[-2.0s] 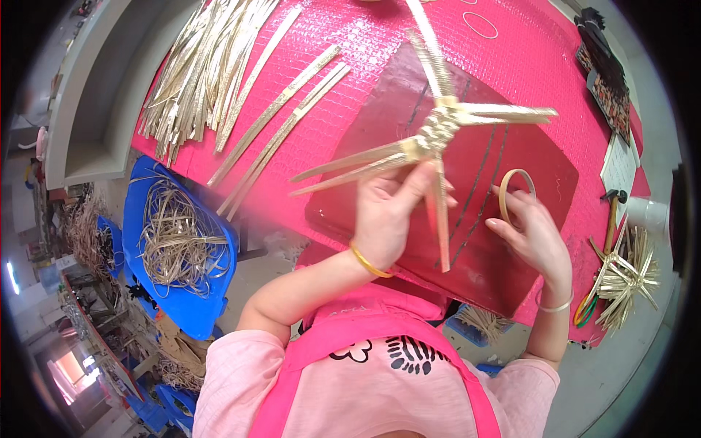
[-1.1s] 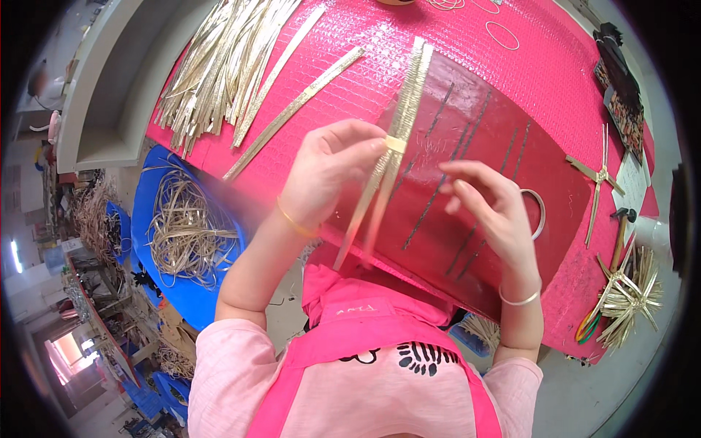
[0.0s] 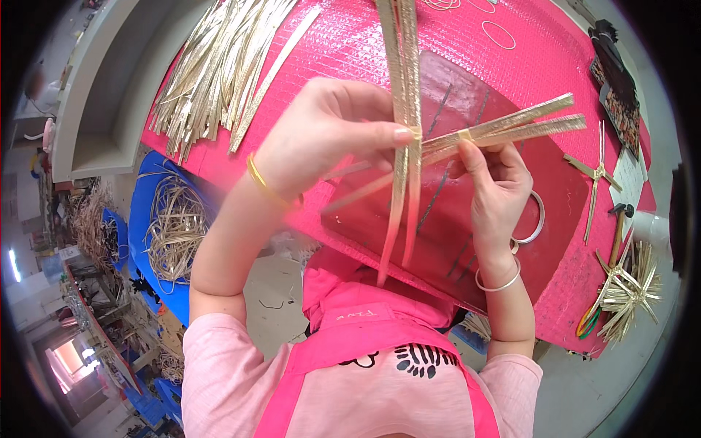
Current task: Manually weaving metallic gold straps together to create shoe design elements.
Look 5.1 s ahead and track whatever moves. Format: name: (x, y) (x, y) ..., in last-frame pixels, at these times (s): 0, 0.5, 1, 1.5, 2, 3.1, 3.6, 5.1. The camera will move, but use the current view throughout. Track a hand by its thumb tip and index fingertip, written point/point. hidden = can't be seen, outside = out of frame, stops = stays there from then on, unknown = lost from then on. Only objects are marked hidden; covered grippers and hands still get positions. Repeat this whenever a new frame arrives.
taped pair of gold straps: (464, 139) (457, 162) (464, 150) (465, 148) (463, 152) (481, 142) (473, 155) (483, 145)
taped pair of gold straps: (411, 135) (439, 154) (444, 146) (448, 145) (443, 151) (464, 138) (456, 149) (464, 139)
left hand: (411, 131)/(409, 125) (433, 145)/(430, 138) (418, 150)/(424, 133) (419, 154)/(425, 135) (430, 162)/(416, 151) (444, 161)/(437, 153) (446, 171)/(443, 175) (423, 158)/(434, 145)
right hand: (462, 147)/(464, 143) (459, 162)/(450, 153) (461, 153)/(441, 146) (463, 155)/(449, 152) (455, 157)/(443, 157) (470, 158)/(459, 147) (459, 168)/(449, 160) (465, 171)/(457, 158)

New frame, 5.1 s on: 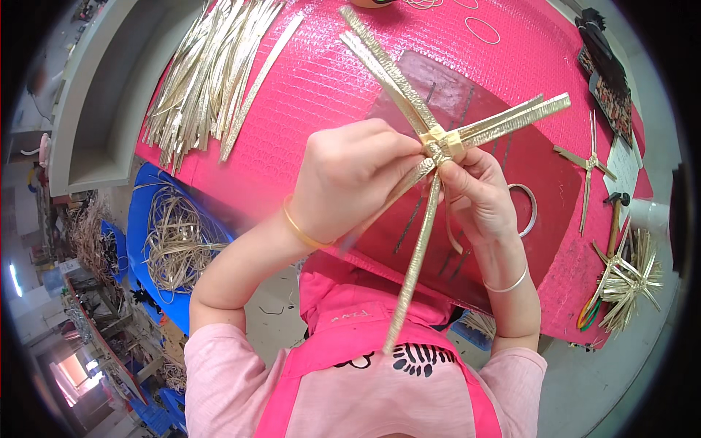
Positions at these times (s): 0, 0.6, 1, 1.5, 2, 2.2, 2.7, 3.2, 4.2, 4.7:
taped pair of gold straps: (451, 141) (450, 122) (449, 124) (454, 146) (441, 135) (444, 130) (447, 116) (455, 130) (447, 125) (433, 141)
taped pair of gold straps: (434, 137) (432, 120) (433, 119) (439, 142) (426, 130) (429, 129) (432, 108) (439, 125) (433, 120) (418, 135)
left hand: (403, 158)/(414, 144) (426, 142)/(428, 148) (430, 157)/(430, 159) (416, 154)/(407, 157) (398, 149)/(401, 143) (404, 160)/(407, 147) (419, 139)/(418, 156) (422, 167)/(420, 162) (405, 159)/(409, 145) (407, 149)/(401, 157)
right hand: (446, 169)/(438, 157) (442, 151)/(452, 142) (456, 154)/(447, 146) (438, 164)/(429, 155) (438, 166)/(431, 160) (439, 164)/(433, 163) (444, 149)/(452, 140) (450, 160)/(441, 152) (443, 166)/(430, 166) (433, 162)/(436, 151)

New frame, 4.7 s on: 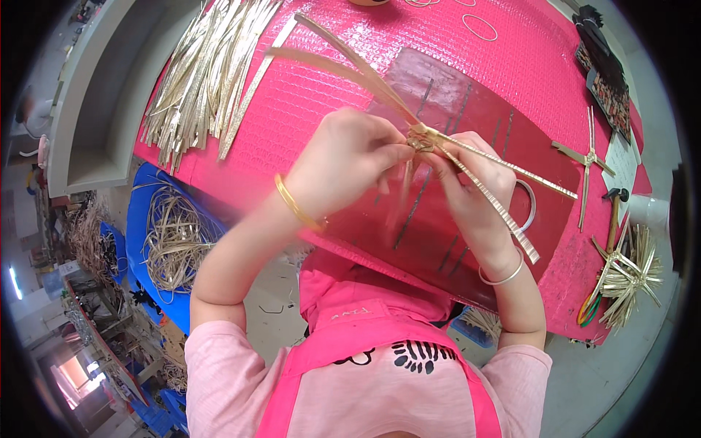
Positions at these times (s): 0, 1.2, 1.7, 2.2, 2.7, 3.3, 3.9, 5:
roll of yellow tape: (522, 206) (522, 206) (523, 204) (524, 202) (523, 198) (502, 212) (498, 232) (490, 227)
taped pair of gold straps: (432, 137) (452, 121) (455, 128) (459, 150) (487, 196) (466, 197) (461, 205) (443, 139)
taped pair of gold straps: (417, 131) (442, 116) (443, 127) (447, 149) (475, 193) (455, 189) (448, 194) (432, 141)
left hand: (406, 144)/(400, 153) (429, 165)/(427, 162) (440, 167)/(440, 175) (437, 189)/(439, 193) (456, 236)/(461, 235) (438, 235)/(446, 227) (421, 241)/(428, 233) (429, 181)/(439, 178)
right hand: (432, 158)/(435, 147) (446, 156)/(444, 157) (459, 167)/(457, 172) (525, 196)/(524, 178) (507, 196)/(514, 174) (506, 206)/(516, 201) (443, 217)/(443, 209) (441, 189)/(449, 194)

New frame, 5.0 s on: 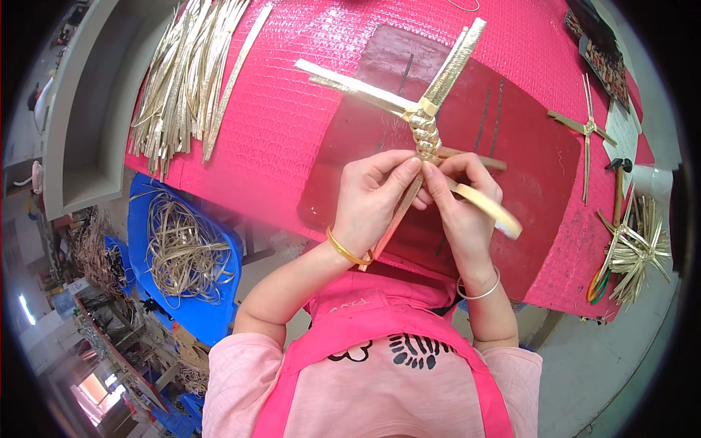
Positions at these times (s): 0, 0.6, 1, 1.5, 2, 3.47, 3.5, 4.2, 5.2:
roll of yellow tape: (485, 207) (487, 209) (489, 208) (481, 213) (550, 230) (470, 143) (475, 153) (460, 194) (465, 216)
taped pair of gold straps: (427, 115) (488, 164) (490, 173) (405, 127) (404, 91) (421, 145) (420, 145) (421, 143) (426, 170)
taped pair of gold straps: (415, 118) (486, 153) (492, 161) (392, 131) (393, 91) (411, 151) (410, 151) (414, 146) (417, 173)
left hand: (415, 161)/(427, 156) (423, 192)/(431, 173) (433, 188)/(446, 180) (413, 182)/(416, 171) (386, 129)/(389, 122) (389, 171)/(401, 171) (389, 171)/(402, 170) (395, 177)/(407, 169) (401, 190)/(404, 168)
right hand: (430, 169)/(440, 173) (444, 183)/(446, 177) (447, 198)/(463, 169) (427, 179)/(439, 179) (567, 230)/(543, 199) (409, 146)/(423, 132) (419, 142)/(432, 128) (411, 170)/(423, 152) (416, 186)/(421, 178)

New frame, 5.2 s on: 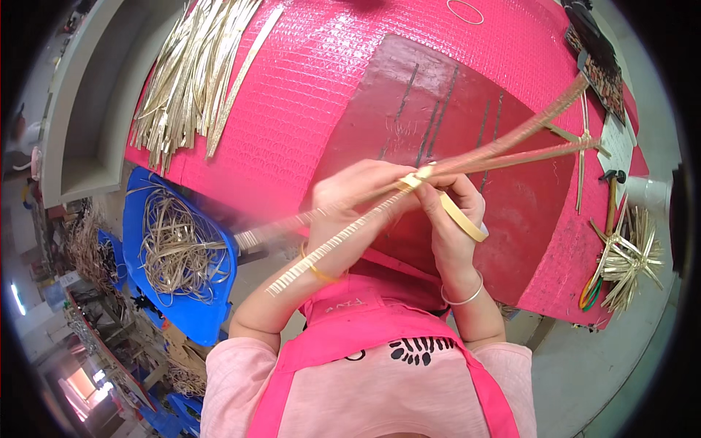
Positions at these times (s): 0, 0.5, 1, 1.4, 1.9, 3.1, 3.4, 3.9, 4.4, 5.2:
roll of yellow tape: (462, 218) (469, 212) (476, 216) (500, 178) (491, 178) stops
taped pair of gold straps: (427, 173) (426, 147) (454, 142) (397, 105) (611, 134) (592, 137) stops
taped pair of gold straps: (418, 176) (428, 139) (445, 133) (388, 103) (607, 138) (589, 138) stops
taped pair of gold straps: (238, 78) (238, 78) (238, 78) (238, 78) (238, 78) (394, 127) (424, 166) (413, 102) (421, 120) (432, 116)
taped pair of gold straps: hidden hidden hidden hidden hidden hidden (233, 35) (372, 88) (395, 112) (410, 116)
left hand: (403, 192)/(406, 171) (404, 191)/(405, 174) (414, 178)/(419, 159) (387, 156)/(389, 142) (302, 54)/(288, 34) (259, 35)/(259, 37) (250, 28)/(243, 29) (367, 87)/(378, 74) (397, 108)/(393, 103) (410, 131)/(409, 115)
right hand: (416, 189)/(421, 181) (419, 184)/(432, 174) (426, 182)/(429, 185) (470, 206)/(477, 188) (621, 145)/(613, 138) (381, 114)/(376, 122) (416, 163)/(406, 166) (413, 99)/(408, 95) (436, 123)/(423, 113) (430, 125)/(416, 115)

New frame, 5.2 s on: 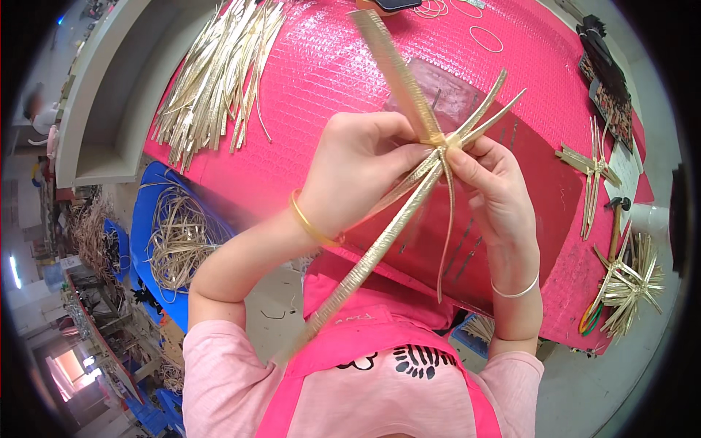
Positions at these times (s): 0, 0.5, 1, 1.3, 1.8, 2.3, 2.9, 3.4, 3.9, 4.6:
taped pair of gold straps: (452, 141) (458, 143) (445, 137) (447, 127) (453, 132) (455, 146) (457, 148) (457, 150) (436, 149) (447, 148)
taped pair of gold straps: (435, 141) (445, 145) (427, 135) (428, 123) (434, 129) (440, 147) (442, 151) (440, 151) (421, 151) (423, 146)
left hand: (434, 155)/(434, 141) (417, 153)/(428, 142) (422, 149)/(413, 140) (425, 126)/(425, 150) (428, 128)/(431, 152) (441, 156)/(444, 156) (445, 172)/(444, 174) (422, 163)/(426, 151) (414, 164)/(423, 157) (403, 179)/(410, 167)
right hand: (452, 151)/(439, 140) (453, 159)/(441, 156) (440, 154)/(438, 149) (445, 144)/(455, 140) (460, 142)/(463, 137) (456, 168)/(455, 161) (469, 155)/(452, 151) (451, 167)/(447, 157) (439, 175)/(436, 156) (440, 178)/(430, 163)

